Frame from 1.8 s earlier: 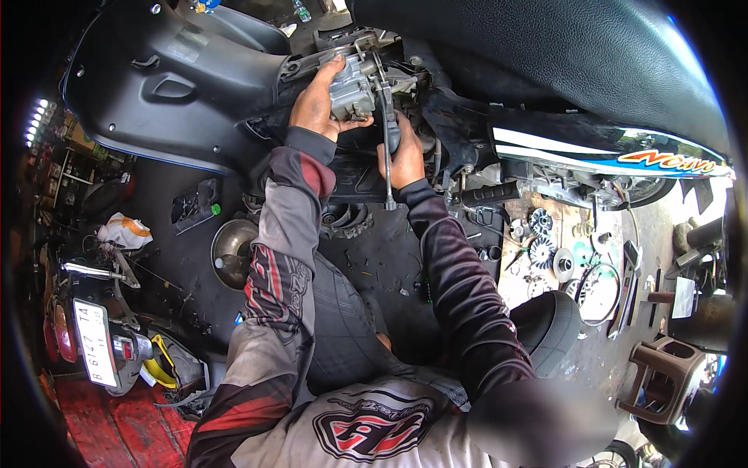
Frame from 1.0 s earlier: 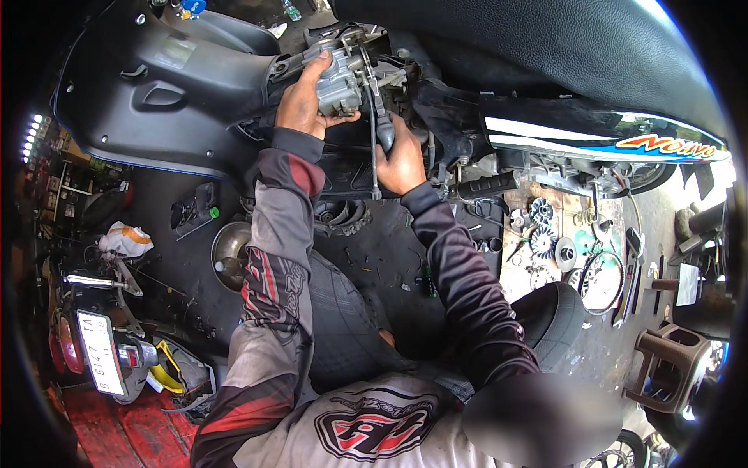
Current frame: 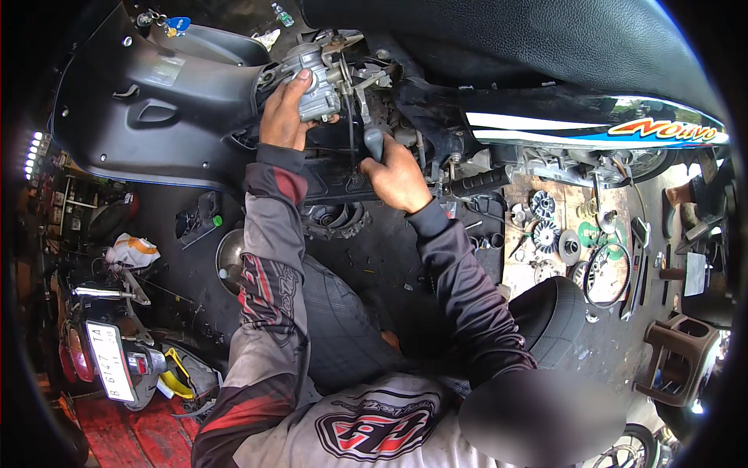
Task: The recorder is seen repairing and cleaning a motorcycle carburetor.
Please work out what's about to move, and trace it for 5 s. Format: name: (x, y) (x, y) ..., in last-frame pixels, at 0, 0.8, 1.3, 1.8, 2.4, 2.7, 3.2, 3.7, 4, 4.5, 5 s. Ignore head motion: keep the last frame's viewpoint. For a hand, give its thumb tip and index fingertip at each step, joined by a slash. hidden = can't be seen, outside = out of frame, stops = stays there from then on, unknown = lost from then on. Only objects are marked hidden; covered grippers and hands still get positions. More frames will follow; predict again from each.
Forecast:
silver metal carburetor: (318, 82) (313, 90) (315, 88) (328, 113) (331, 131) (332, 133) (335, 130) (325, 103) (319, 95) stops
gray-handled pliers: (372, 132) (368, 124) (371, 124) (385, 142) (396, 156) (397, 150) (405, 153) (389, 143) (385, 139) (380, 135) (377, 130)
left hand: (305, 74)/(315, 72) (319, 98)/(308, 70) (320, 101)/(309, 71) (287, 92)/(327, 93) (310, 128)/(319, 110) (323, 140)/(317, 112) (315, 134)/(322, 111) (345, 126)/(313, 91) (319, 95)/(306, 80) (306, 81)/(316, 82) (311, 86)/(317, 79)
right hand: (367, 161)/(373, 135) (365, 152)/(378, 148) (368, 151)/(380, 139) (380, 160)/(392, 123) (382, 171)/(398, 135) (386, 171)/(401, 132) (394, 174)/(402, 134) (378, 161)/(383, 133) (378, 161)/(390, 123) (380, 162)/(382, 118) (376, 157)/(383, 117)

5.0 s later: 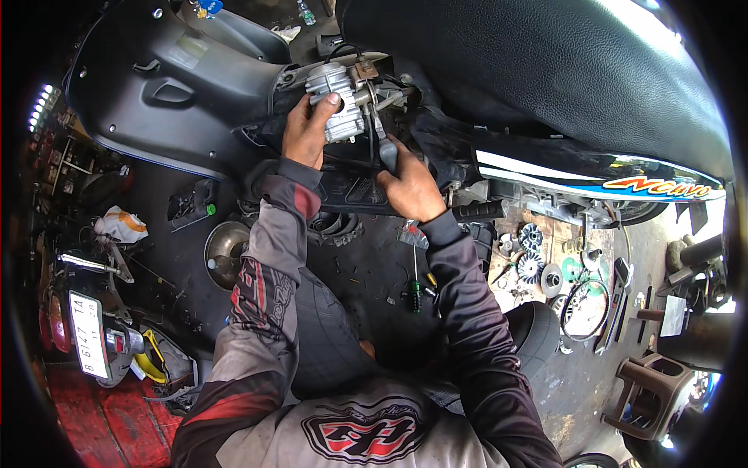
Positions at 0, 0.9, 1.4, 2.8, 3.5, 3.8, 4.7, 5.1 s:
left hand: (332, 97)/(338, 89) (340, 95)/(342, 91) (333, 85)/(344, 91) (336, 84)/(342, 84) (329, 78)/(342, 83) (324, 77)/(335, 77) (331, 77)/(341, 79) (327, 73)/(336, 74)
right hand: (382, 174)/(394, 136) (379, 176)/(390, 163) (379, 175)/(390, 153) (377, 167)/(388, 164) (377, 173)/(388, 149) (381, 179)/(388, 166) (369, 174)/(381, 162) (370, 173)/(381, 155)

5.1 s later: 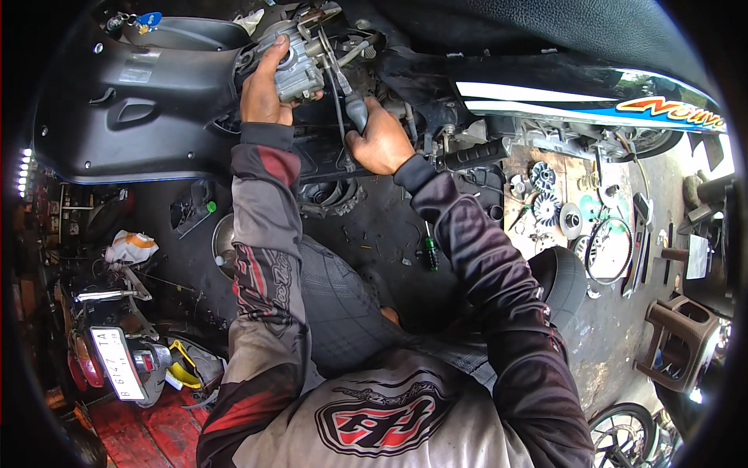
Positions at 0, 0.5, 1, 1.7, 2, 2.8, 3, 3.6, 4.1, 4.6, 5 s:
silver metal carburetor: (294, 64) (295, 65) (299, 62) (297, 62) (295, 61) (299, 63) (309, 73) (307, 73) (299, 65) (296, 63) (303, 69)
left hand: (281, 42)/(294, 41) (283, 46)/(299, 47) (298, 59)/(298, 47) (293, 53)/(301, 48) (287, 58)/(290, 48) (286, 51)/(301, 47) (289, 53)/(306, 52) (291, 56)/(307, 57) (281, 53)/(299, 50) (292, 54)/(297, 47) (288, 54)/(300, 53)
right hand: (355, 134)/(365, 113) (353, 130)/(362, 106) (356, 126)/(362, 130) (354, 131)/(360, 112) (351, 130)/(361, 127) (361, 133)/(373, 111) (364, 128)/(377, 102) (360, 133)/(374, 111) (353, 137)/(357, 125) (353, 133)/(360, 113) (358, 136)/(371, 115)

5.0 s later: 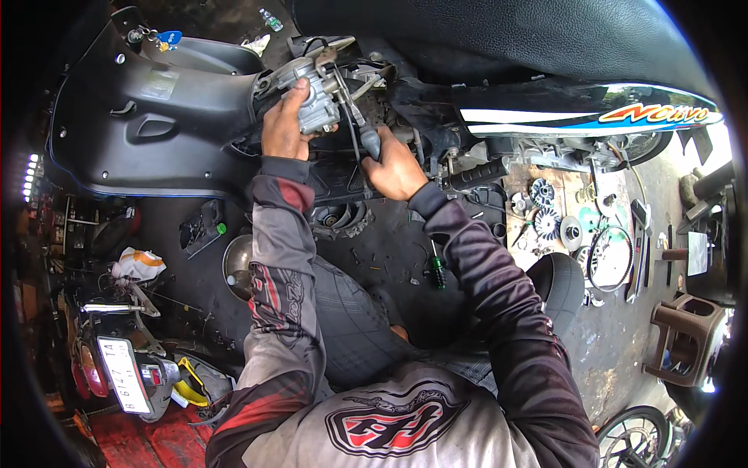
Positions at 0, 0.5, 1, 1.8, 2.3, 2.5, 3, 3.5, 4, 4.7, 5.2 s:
silver metal carburetor: (314, 96) (314, 99) (314, 101) (316, 99) (330, 97) (314, 105) (324, 100) (321, 99) (311, 101) stops
gray-handled pliers: (368, 136) (372, 136) (372, 138) (382, 138) (387, 135) (382, 139) (387, 138) (378, 138) stops
left hand: (301, 82)/(311, 81) (299, 89)/(313, 85) (320, 103)/(316, 91) (317, 98)/(323, 90) (332, 110)/(322, 92) (316, 104)/(321, 93) (326, 108)/(324, 94) (324, 106)/(318, 92) (312, 101)/(315, 91) stops
right hand: (366, 160)/(376, 139) (370, 159)/(381, 138) (371, 162)/(380, 144) (379, 158)/(388, 131) (379, 163)/(385, 143) (381, 162)/(390, 140) (383, 164)/(390, 143) (372, 165)/(380, 148) (375, 165)/(386, 147) stops

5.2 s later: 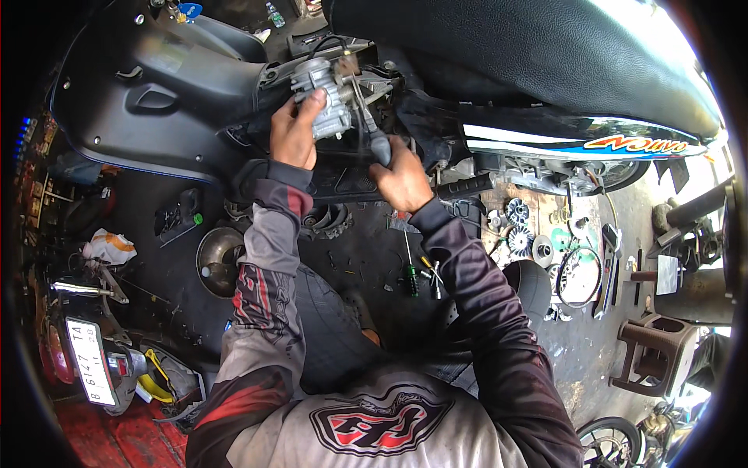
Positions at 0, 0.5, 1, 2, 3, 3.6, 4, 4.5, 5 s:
silver metal carburetor: (324, 97) (329, 99) (326, 99) (311, 108) (358, 155) (361, 155) (366, 155) (374, 153) (374, 153)
gray-handled pliers: (378, 143) (379, 141) (378, 142) (377, 142) (424, 149) (406, 146) (416, 136) (417, 121) (414, 126)
left hand: (330, 95)/(330, 87) (323, 92)/(329, 89) (308, 91)/(320, 88) (311, 102)/(312, 96) (370, 176)/(348, 141) (377, 177)/(352, 141) (384, 178)/(347, 145) (374, 97)/(362, 75) (393, 94)/(380, 54)
right hand: (378, 166)/(384, 150) (376, 164)/(386, 147) (369, 168)/(370, 158) (374, 162)/(384, 154) (407, 135)/(398, 138) (386, 123)/(374, 125) (395, 110)/(381, 109) (398, 99)/(384, 98) (395, 102)/(380, 102)

